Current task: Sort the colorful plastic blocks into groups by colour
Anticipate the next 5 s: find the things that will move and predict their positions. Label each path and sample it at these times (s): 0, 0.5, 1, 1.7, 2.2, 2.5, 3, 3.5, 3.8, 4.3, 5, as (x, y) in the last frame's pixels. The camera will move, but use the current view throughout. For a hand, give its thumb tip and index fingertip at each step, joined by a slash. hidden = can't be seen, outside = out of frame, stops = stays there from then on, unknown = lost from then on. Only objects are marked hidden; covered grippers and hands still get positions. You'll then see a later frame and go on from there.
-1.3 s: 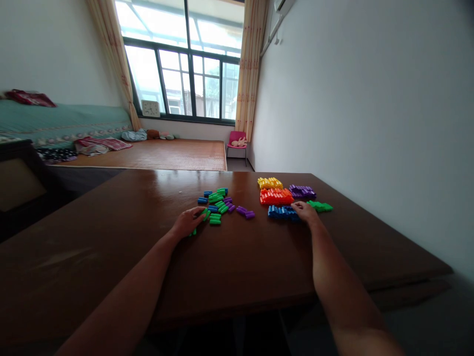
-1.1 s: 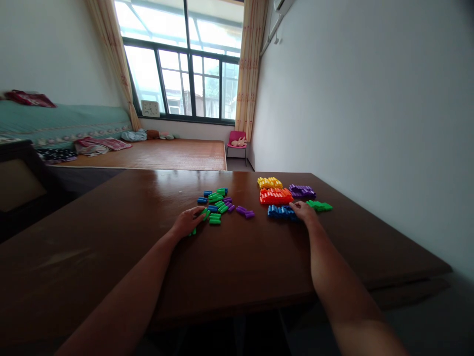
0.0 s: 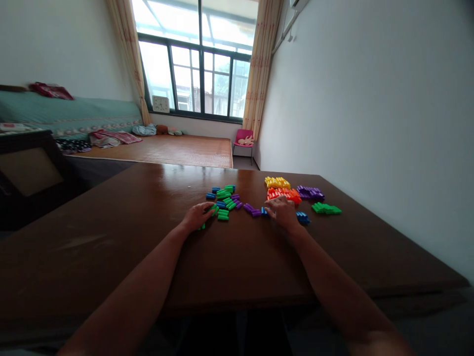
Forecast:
blue plastic block: (211, 197) (211, 197) (211, 197) (211, 197) (206, 198) (206, 198) (271, 201) (275, 210) stops
blue plastic block: (221, 206) (221, 206) (221, 206) (221, 206) (221, 206) (221, 206) (221, 206) (221, 206) (210, 209) (207, 211) (238, 203)
left hand: (215, 211)/(216, 206) (215, 211)/(216, 206) (207, 208)/(213, 201) (200, 200)/(204, 197) (200, 201)/(204, 197) (201, 201)/(204, 198) (204, 203)/(208, 200) (204, 204)/(208, 201) (212, 210)/(216, 203) (210, 214)/(213, 209) (220, 208)/(220, 209)
right hand: (266, 209)/(266, 205) (271, 215)/(266, 210) (251, 214)/(248, 205) (216, 190)/(214, 185) (204, 198)/(202, 197) (207, 202)/(203, 199) (272, 206)/(269, 194) (274, 214)/(270, 204) (241, 211)/(237, 207) (233, 217)/(227, 212) (241, 210)/(238, 198)

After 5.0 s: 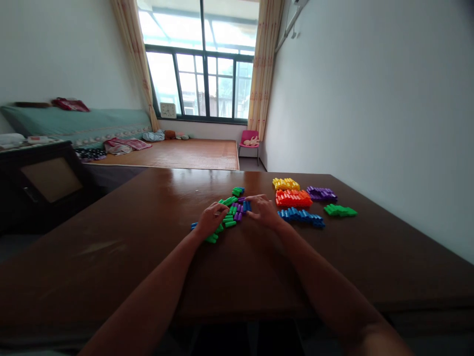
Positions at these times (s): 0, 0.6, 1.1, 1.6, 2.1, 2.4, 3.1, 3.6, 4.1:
blue plastic block: (247, 206) (300, 209) (299, 211) hidden hidden hidden hidden hidden hidden
blue plastic block: (241, 191) (241, 191) (241, 191) (241, 191) (237, 195) (241, 191) (317, 207) (294, 227) (294, 224)
right hand: (249, 214)/(246, 201) (303, 213)/(299, 206) (296, 206)/(295, 200) (242, 195)/(237, 186) (241, 200)/(237, 195) (243, 198)/(242, 192) (321, 211)/(319, 202) (301, 234)/(299, 227) (302, 229)/(304, 230)

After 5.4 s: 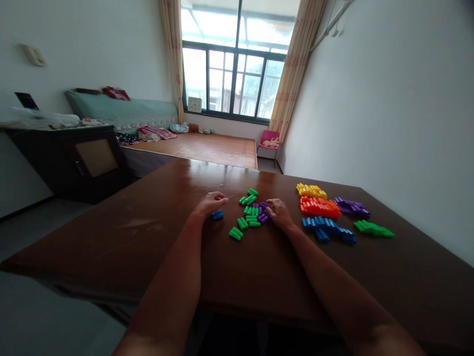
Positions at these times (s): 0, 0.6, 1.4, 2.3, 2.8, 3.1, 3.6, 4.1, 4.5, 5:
blue plastic block: (217, 215) (247, 208) (333, 228) hidden hidden hidden hidden hidden hidden hidden
purple plastic block: hidden hidden (266, 205) (266, 205) (264, 205) (266, 205) (339, 193) (347, 205) hidden hidden
left hand: (225, 201)/(224, 199) (247, 210)/(249, 196) (240, 197)/(238, 194) (239, 198)/(238, 197) (240, 207)/(243, 205) (241, 206)/(243, 205) (241, 206)/(242, 205) (241, 205)/(241, 205) (241, 206)/(242, 206) (247, 214)/(250, 211)
right hand: (268, 208)/(266, 202) (249, 214)/(241, 209) (332, 234)/(326, 229) (311, 232)/(302, 225) (264, 208)/(264, 204) (267, 207)/(265, 204) (335, 195)/(337, 194) (348, 205)/(351, 206) (314, 192)/(312, 192) (259, 211)/(255, 202)

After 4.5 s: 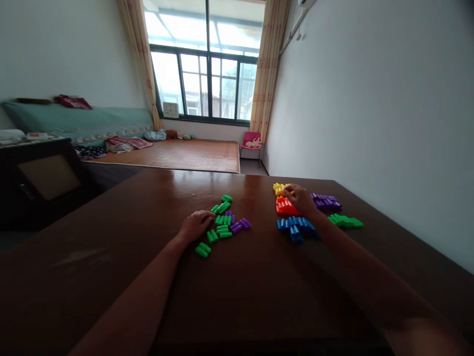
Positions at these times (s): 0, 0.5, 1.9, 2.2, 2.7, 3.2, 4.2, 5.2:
green plastic block: (224, 206) (224, 206) (223, 213) (248, 207) (375, 225) (360, 223) (352, 230) (352, 230)
left hand: (211, 218)/(214, 218) (218, 226)/(222, 222) (212, 216)/(214, 210) (213, 217)/(216, 211) (213, 217)/(215, 210) (215, 216)/(216, 209) (209, 220)/(214, 217) (211, 225)/(216, 222)
right hand: (285, 194)/(285, 194) (231, 221)/(228, 211) (230, 218)/(224, 210) (254, 212)/(252, 204) (372, 222)/(375, 224) (365, 218)/(361, 216) (219, 227)/(225, 220) (231, 211)/(227, 209)

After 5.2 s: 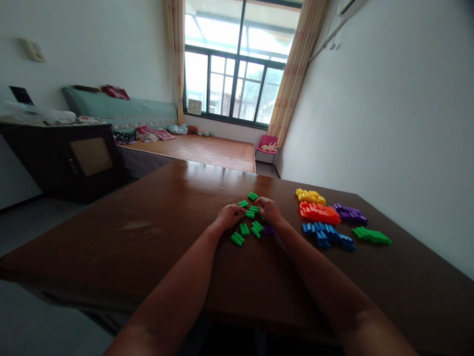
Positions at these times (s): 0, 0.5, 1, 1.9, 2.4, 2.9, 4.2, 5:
green plastic block: (254, 210) (252, 209) (293, 220) (377, 243) stops
green plastic block: (258, 226) (258, 226) (258, 226) (258, 226) (257, 226) (266, 217) hidden (385, 246)
left hand: (241, 216)/(245, 214) (237, 211)/(243, 210) (241, 211)/(242, 210) (235, 200)/(235, 198) (237, 205)/(239, 204) (237, 204)/(239, 205) (238, 206)/(241, 201) (242, 216)/(244, 213)
right hand: (259, 206)/(255, 204) (254, 214)/(253, 207) unknown

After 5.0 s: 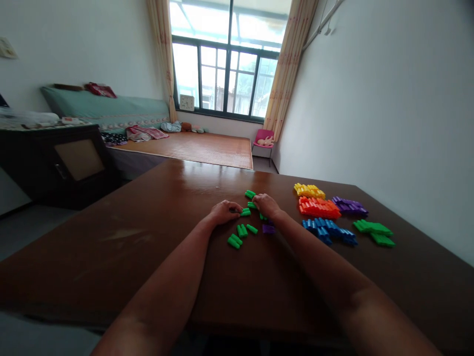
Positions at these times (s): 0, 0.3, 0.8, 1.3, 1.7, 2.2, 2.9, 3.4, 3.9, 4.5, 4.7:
green plastic block: (245, 212) (249, 206) (256, 196) (331, 220) (390, 238) (390, 239) (390, 239) (390, 239) (390, 239) (390, 239) hidden
green plastic block: (253, 210) (253, 210) (253, 210) (253, 210) (253, 210) (253, 210) (265, 202) (415, 243) (401, 241) stops
left hand: (239, 216)/(241, 213) (237, 211)/(241, 209) (235, 207)/(238, 207) (237, 207)/(238, 207) (237, 207)/(237, 207) (234, 208)/(238, 208) (234, 208)/(238, 208) (237, 207)/(238, 207) (238, 207)/(237, 207) (235, 208)/(238, 208) (234, 208)/(238, 208)
right hand: (254, 202)/(254, 204) (253, 201)/(250, 201) (261, 202)/(260, 195) unknown

